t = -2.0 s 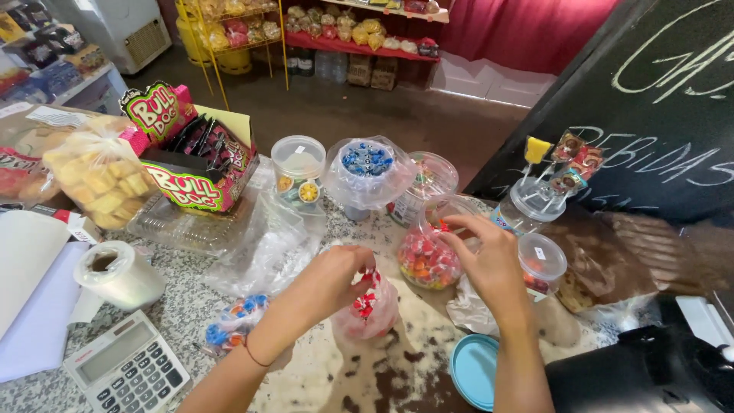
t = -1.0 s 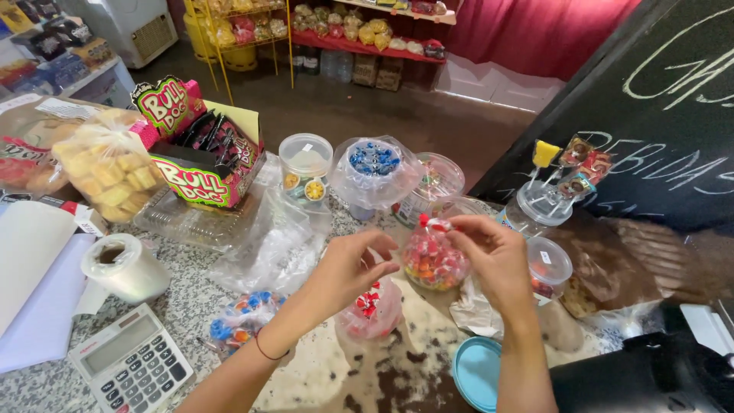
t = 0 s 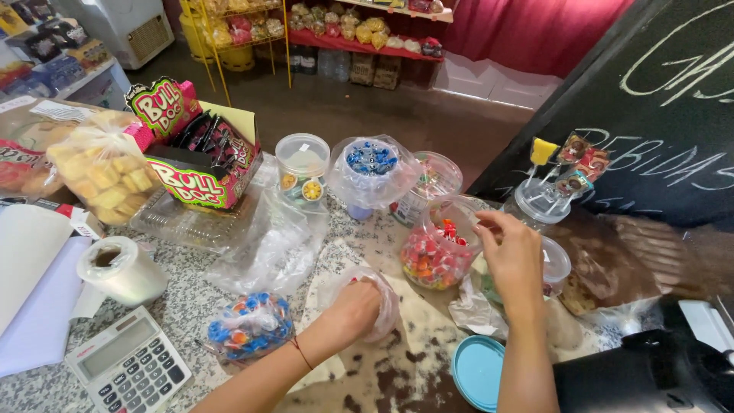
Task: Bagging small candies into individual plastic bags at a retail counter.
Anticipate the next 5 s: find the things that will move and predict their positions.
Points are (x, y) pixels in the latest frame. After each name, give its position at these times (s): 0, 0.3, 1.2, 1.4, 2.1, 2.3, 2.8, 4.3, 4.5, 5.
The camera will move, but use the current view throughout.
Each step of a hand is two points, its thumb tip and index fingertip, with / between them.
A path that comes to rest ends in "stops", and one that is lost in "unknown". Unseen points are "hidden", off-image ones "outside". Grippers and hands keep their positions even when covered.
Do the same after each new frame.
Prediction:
red and white wrapped candy: hidden hidden (387, 253) (445, 214) (450, 229) (449, 229) hidden hidden hidden hidden
red and white wrapped candy: hidden hidden hidden hidden hidden hidden hidden (385, 241) (394, 245) (451, 224)
left hand: (362, 309)/(365, 319) (363, 302)/(372, 295) (379, 233)/(385, 224) (373, 267)/(373, 266) (363, 316)/(367, 320) (356, 320)/(362, 320) (357, 306)/(363, 310) (389, 251)/(385, 237) (393, 245)/(393, 241) (355, 307)/(363, 307)
right hand: (475, 228)/(474, 216) (468, 228)/(465, 217) (392, 266)/(395, 255) (448, 233)/(450, 226) (462, 224)/(463, 225) (458, 227)/(459, 228) (445, 230)/(448, 230) (396, 262)/(398, 223) (396, 260)/(392, 240) (466, 221)/(465, 208)

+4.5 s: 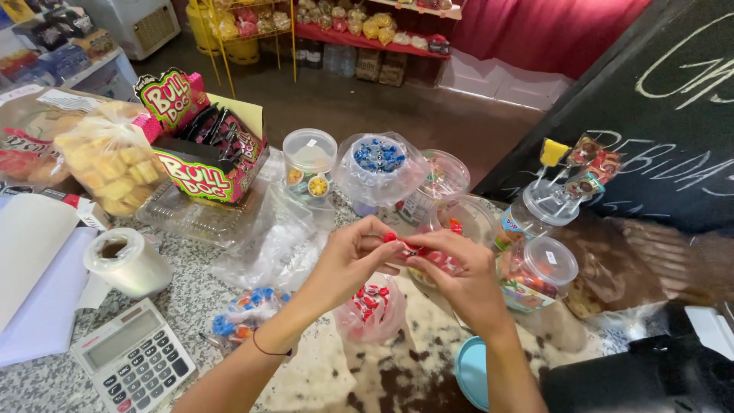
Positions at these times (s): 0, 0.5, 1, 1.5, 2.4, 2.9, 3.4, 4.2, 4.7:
thin clear plastic bag of red candies: (370, 307) (372, 306) (370, 303) (377, 307) (370, 306) (377, 306) (379, 310) (393, 303) (393, 303)
red and white wrapped candy: (403, 245) (460, 225) hidden hidden hidden hidden hidden hidden hidden
left hand: (402, 245)/(401, 242) (360, 306)/(367, 306) (353, 312)/(363, 318) (379, 292)/(378, 295) (398, 254)/(398, 239) (366, 309)/(372, 307) (383, 299)/(376, 315) (385, 231)/(387, 222) (398, 233)/(396, 218)
right hand: (405, 260)/(401, 241) (475, 223)/(474, 209) (472, 220)/(469, 211) (464, 224)/(463, 215) (460, 225)/(464, 209) (492, 208)/(494, 195) (495, 221)/(496, 209) (418, 254)/(415, 235) (417, 255)/(408, 249)

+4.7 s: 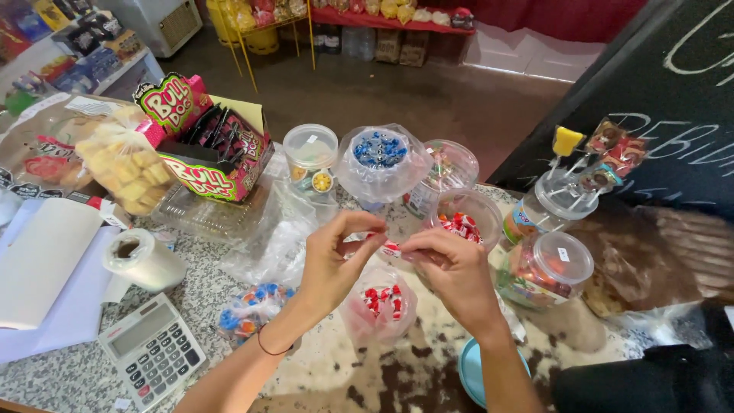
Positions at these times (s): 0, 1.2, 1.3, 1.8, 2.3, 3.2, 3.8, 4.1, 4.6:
red and white wrapped candy: (390, 247) (462, 221) (459, 221) hidden hidden hidden hidden hidden hidden
red and white wrapped candy: hidden hidden hidden hidden (396, 243) (462, 221) hidden hidden hidden
left hand: (385, 236)/(382, 221) (391, 310)/(391, 287) (399, 320)/(398, 281) (369, 289)/(374, 289) (390, 250)/(389, 237) (378, 319)/(384, 317) (363, 297)/(375, 296) (385, 283)/(385, 285) (382, 246)/(382, 238)
right hand: (406, 257)/(395, 252) (471, 225)/(466, 217) (468, 225)/(464, 218) (463, 227)/(459, 221) (401, 259)/(398, 235) (470, 222)/(470, 208) (468, 225)/(465, 213) (457, 223)/(453, 216) (395, 260)/(391, 239)

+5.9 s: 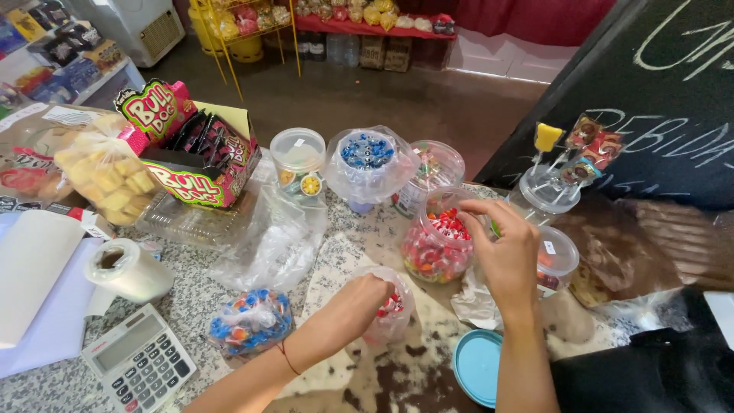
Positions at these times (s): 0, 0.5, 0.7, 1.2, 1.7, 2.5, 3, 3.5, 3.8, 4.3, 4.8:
red and white wrapped candy: hidden (386, 244) (389, 245) (449, 204) (450, 215) hidden hidden hidden hidden hidden hidden
red and white wrapped candy: hidden hidden hidden hidden hidden (381, 262) (389, 248) (461, 202) (451, 218) hidden hidden
left hand: (362, 299)/(373, 315) (379, 251)/(377, 240) (382, 251)/(380, 240) (373, 284)/(383, 283) (391, 313)/(390, 308) (383, 271)/(391, 263) (387, 253)/(383, 239) (374, 297)/(381, 297) (361, 324)/(372, 308) (378, 329)/(367, 328) (383, 250)/(383, 249)
right hand: (459, 216)/(458, 206) (398, 257)/(392, 230) (396, 258)/(387, 240) (456, 217)/(454, 200) (454, 218)/(454, 206) (431, 228)/(427, 215) (396, 259)/(389, 241) (464, 217)/(465, 200) (468, 218)/(468, 202) (465, 220)/(465, 203) (416, 245)/(412, 219)

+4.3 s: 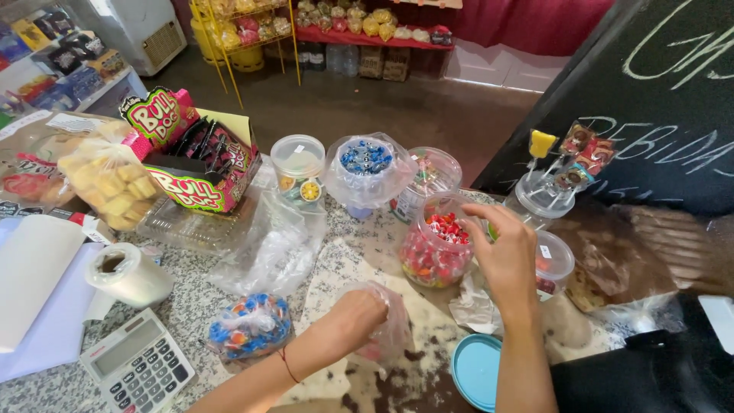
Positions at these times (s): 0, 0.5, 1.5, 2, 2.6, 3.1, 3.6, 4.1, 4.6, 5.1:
red and white wrapped candy: hidden (395, 248) (450, 219) hidden hidden hidden hidden hidden hidden hidden
red and white wrapped candy: hidden hidden hidden hidden (392, 273) (391, 250) (440, 222) (449, 221) hidden hidden
left hand: (377, 333)/(366, 332) (381, 252)/(382, 251) (382, 328)/(405, 305) (376, 316)/(386, 302) (391, 277)/(396, 276) (382, 253)/(379, 239) (387, 263)/(387, 244) (365, 328)/(373, 329) (375, 321)/(385, 324) (385, 265)/(387, 241)
right hand: (462, 223)/(461, 207) (414, 247)/(410, 222) (458, 217)/(457, 205) (456, 218)/(454, 207) (440, 224)/(438, 216) (403, 256)/(396, 243) (447, 225)/(439, 219) (467, 220)/(462, 205) (458, 222)/(458, 209) (420, 240)/(416, 227)

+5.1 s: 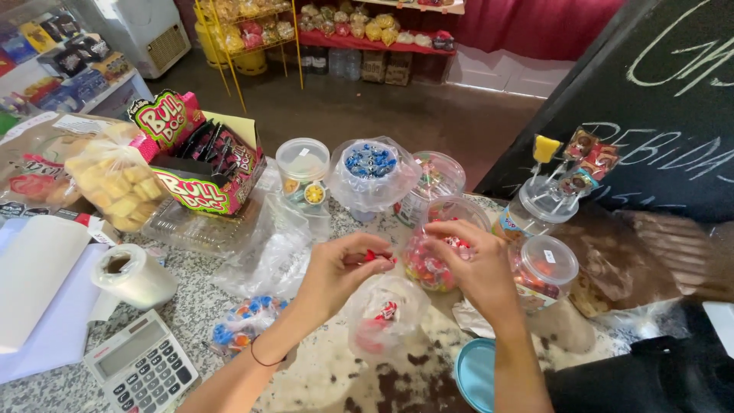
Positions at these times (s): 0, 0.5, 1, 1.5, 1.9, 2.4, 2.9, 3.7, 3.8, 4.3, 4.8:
thin clear plastic bag of red candies: (385, 315) (385, 315) (390, 315) (381, 314) (390, 320) (389, 319) (389, 319) (375, 317) (376, 317) (371, 321) (381, 289)
red and white wrapped candy: (376, 257) (390, 256) (461, 222) (453, 223) hidden hidden hidden hidden hidden hidden hidden
red and white wrapped candy: hidden hidden hidden hidden (398, 312) (390, 257) (421, 238) (450, 226) (449, 226) (449, 227) hidden
left hand: (390, 268)/(391, 245) (396, 263)/(381, 250) (400, 317)/(404, 314) (386, 320)/(401, 296) (401, 327)/(412, 314) (390, 252)/(371, 253) (394, 266)/(386, 249) (358, 319)/(365, 317) (355, 321)/(381, 311) (379, 332)/(371, 340) (371, 274)/(372, 270)
right hand: (425, 244)/(420, 230) (396, 268)/(388, 249) (458, 228)/(474, 200) (457, 228)/(459, 214) (447, 229)/(447, 217) (388, 272)/(385, 245) (418, 247)/(415, 232) (451, 229)/(450, 213) (451, 230)/(450, 214) (446, 229)/(444, 218) (438, 232)/(436, 221)

